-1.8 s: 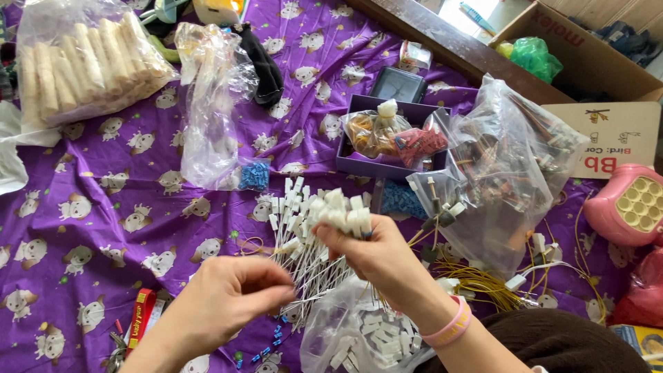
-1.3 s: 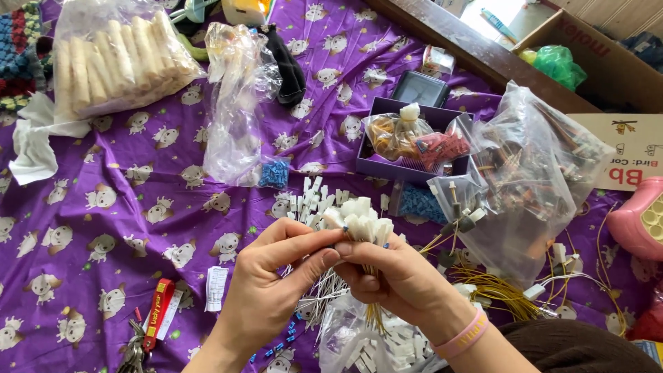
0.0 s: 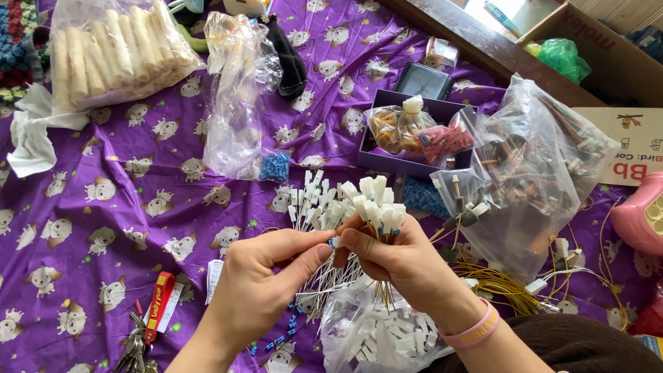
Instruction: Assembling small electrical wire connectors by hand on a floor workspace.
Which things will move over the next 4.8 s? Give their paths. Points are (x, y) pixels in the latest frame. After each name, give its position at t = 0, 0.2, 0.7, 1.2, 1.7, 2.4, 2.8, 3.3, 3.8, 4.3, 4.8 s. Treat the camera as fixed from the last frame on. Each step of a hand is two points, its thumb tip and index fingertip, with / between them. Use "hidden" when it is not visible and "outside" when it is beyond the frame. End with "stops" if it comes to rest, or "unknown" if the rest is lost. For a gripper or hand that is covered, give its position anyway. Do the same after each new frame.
bundle of yellow wires with white connectors: (379, 223) (378, 226) (380, 214) (412, 205) (374, 217) (411, 198) (395, 205) (361, 232) (364, 228) (369, 226) (374, 223)
small blue clip: (330, 242) (330, 250) (334, 220) hidden hidden hidden hidden hidden hidden hidden hidden
left hand: (325, 258)/(338, 240) (324, 256)/(335, 246) (324, 227)/(328, 238) (291, 241)/(287, 246) (299, 255)/(291, 267) (276, 304)/(275, 293) (297, 285)/(299, 279) (314, 247)/(325, 233) (316, 251)/(327, 237) (329, 261)/(329, 254) (326, 257)/(324, 246)
right hand: (348, 233)/(342, 239) (346, 241)/(341, 245) (355, 218)/(335, 203) (375, 200)/(385, 211) (343, 233)/(337, 235) (380, 195)/(377, 191) (365, 211)/(357, 205) (334, 243)/(333, 249) (336, 239)/(331, 242) (334, 246)/(334, 241) (343, 237)/(338, 234)

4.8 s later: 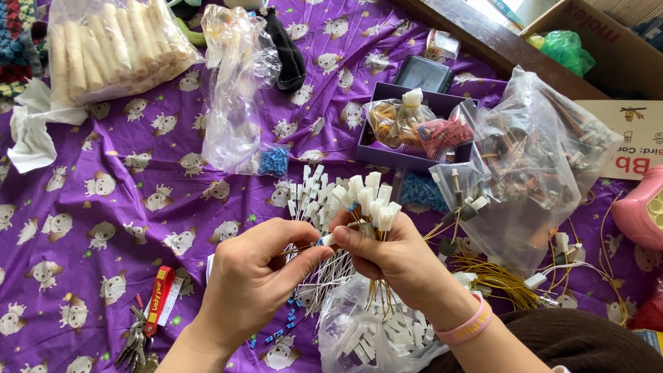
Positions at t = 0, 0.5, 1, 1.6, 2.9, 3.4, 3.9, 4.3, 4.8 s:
bundle of yellow wires with white connectors: (373, 220) (376, 215) (380, 216) (358, 217) (298, 261) (311, 277) (287, 272) (244, 212) (230, 226)
left hand: (324, 254)/(322, 243) (321, 248)/(332, 238) (329, 247)/(326, 272) (329, 221)/(344, 229) (300, 230)/(294, 236) (321, 289)/(319, 283) (275, 283)/(270, 306) (239, 227)/(237, 241) (215, 230)/(207, 181)
right hand: (341, 234)/(336, 231) (347, 231)/(342, 228) (349, 233)/(345, 229) (356, 208)/(330, 206) (318, 280)/(314, 307) (328, 282)/(349, 301) (321, 275)/(340, 301) (333, 229)/(312, 229) (360, 202)/(349, 217)

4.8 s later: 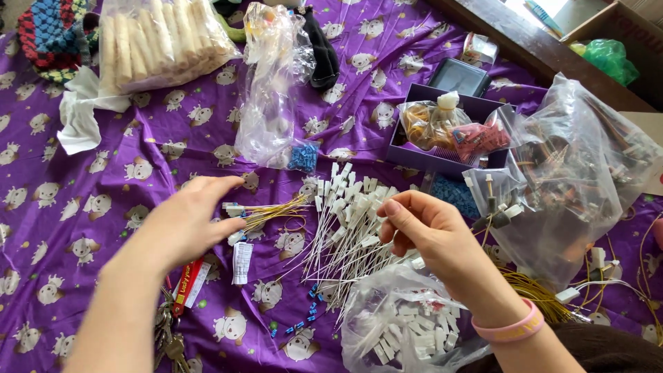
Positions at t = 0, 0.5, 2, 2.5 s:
left hand: (245, 223)/(239, 175) (375, 317)/(389, 307) (392, 257)/(402, 234) (392, 250)/(402, 238)
right hand: (390, 204)/(377, 218) (414, 314)/(410, 328) (401, 230)/(397, 264) (399, 244)/(388, 256)

